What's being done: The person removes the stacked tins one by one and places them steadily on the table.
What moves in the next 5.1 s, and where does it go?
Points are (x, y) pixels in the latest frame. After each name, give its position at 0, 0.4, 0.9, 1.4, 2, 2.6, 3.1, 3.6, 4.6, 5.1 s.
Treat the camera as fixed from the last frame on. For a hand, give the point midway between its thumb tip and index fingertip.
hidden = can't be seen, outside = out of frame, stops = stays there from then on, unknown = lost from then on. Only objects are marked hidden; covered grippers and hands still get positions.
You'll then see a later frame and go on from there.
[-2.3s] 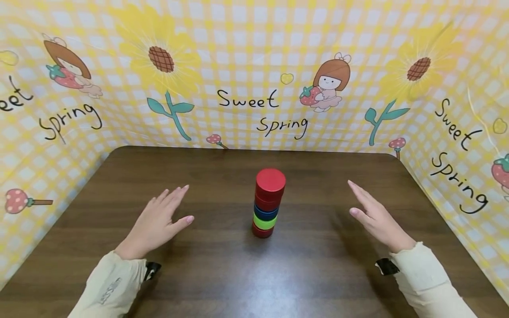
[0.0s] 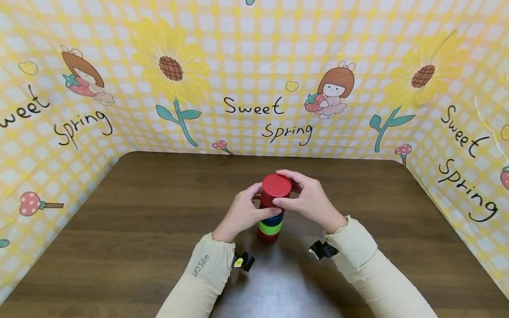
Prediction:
red round tin: (277, 189) (286, 188) (310, 188) (310, 200) (311, 212) (311, 220) (311, 227) (312, 228) (313, 233) (313, 233)
right hand: (267, 185) (276, 184) (298, 184) (299, 197) (301, 210) (300, 219) (300, 226) (301, 228) (305, 211) (299, 202)

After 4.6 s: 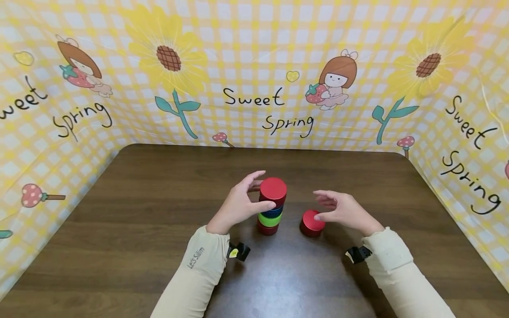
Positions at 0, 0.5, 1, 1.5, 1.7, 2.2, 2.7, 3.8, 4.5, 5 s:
red round tin: (273, 193) (273, 193) (273, 193) (273, 193) (273, 193) (273, 192) (273, 193) (279, 191) (306, 193) (321, 196)
left hand: (261, 185) (257, 192) (256, 194) (257, 195) (258, 196) (261, 199) stops
right hand: (305, 204) (299, 195) (288, 192) (276, 190) (271, 189) (267, 189) (265, 189) (272, 188) (298, 189) (313, 193)

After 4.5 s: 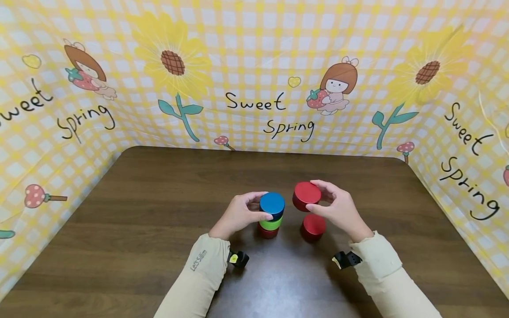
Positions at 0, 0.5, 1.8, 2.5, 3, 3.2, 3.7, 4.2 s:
red round tin: (306, 196) (321, 200) (349, 211) (344, 218) (342, 222) (340, 224) stops
right hand: (298, 193) (314, 196) (339, 208) (335, 214) (333, 219) (331, 220) stops

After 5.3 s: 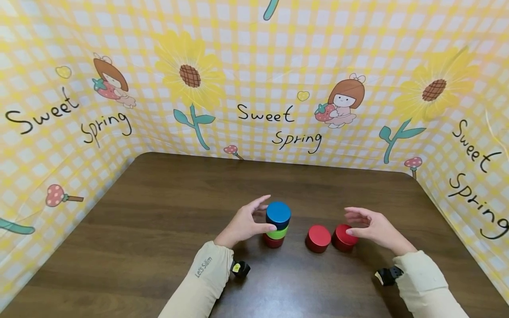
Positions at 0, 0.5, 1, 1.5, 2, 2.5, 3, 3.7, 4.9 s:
blue round tin: (278, 216) (278, 216) (278, 216) (278, 216) (277, 215) (279, 213) (293, 213) (308, 215) (347, 219)
left hand: (265, 209) (262, 213) (262, 214) (263, 215) (267, 221) stops
right hand: (335, 219) (321, 214) (295, 210) (275, 210) (268, 211) (269, 210) (282, 209) (298, 210) (337, 214)

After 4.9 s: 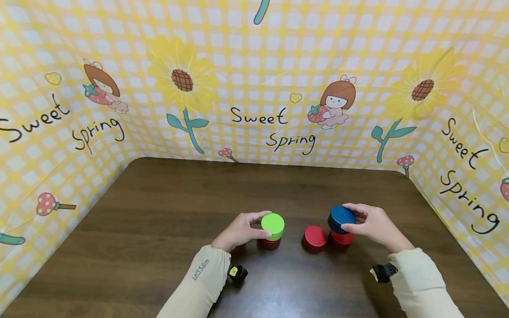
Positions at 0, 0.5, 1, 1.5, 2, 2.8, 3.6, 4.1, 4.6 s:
blue round tin: (342, 219) (364, 224) (377, 226) (380, 230) (382, 231) (374, 236) (367, 236) stops
right hand: (332, 214) (353, 219) (366, 221) (370, 226) (372, 227) (367, 230) (359, 230) (358, 233) (361, 226)

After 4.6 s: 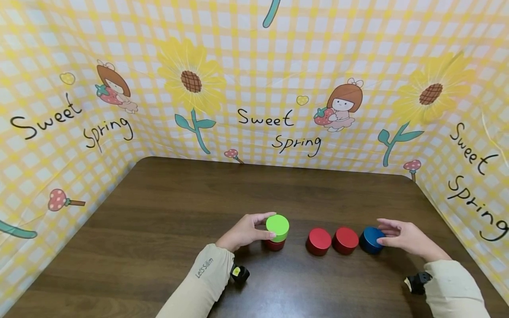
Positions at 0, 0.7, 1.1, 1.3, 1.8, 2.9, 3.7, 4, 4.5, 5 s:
lime green round tin: (278, 228) (278, 228) (278, 228) (278, 228) (278, 228) (278, 228) (297, 223) (313, 221) (330, 221) (356, 221)
left hand: (267, 222) (266, 223) (261, 227) (260, 229) (262, 233) (266, 238) (267, 234) stops
right hand: (366, 229) (337, 220) (313, 219) (300, 219) (277, 223) (268, 228) (288, 222) (303, 219) (320, 218) (345, 218)

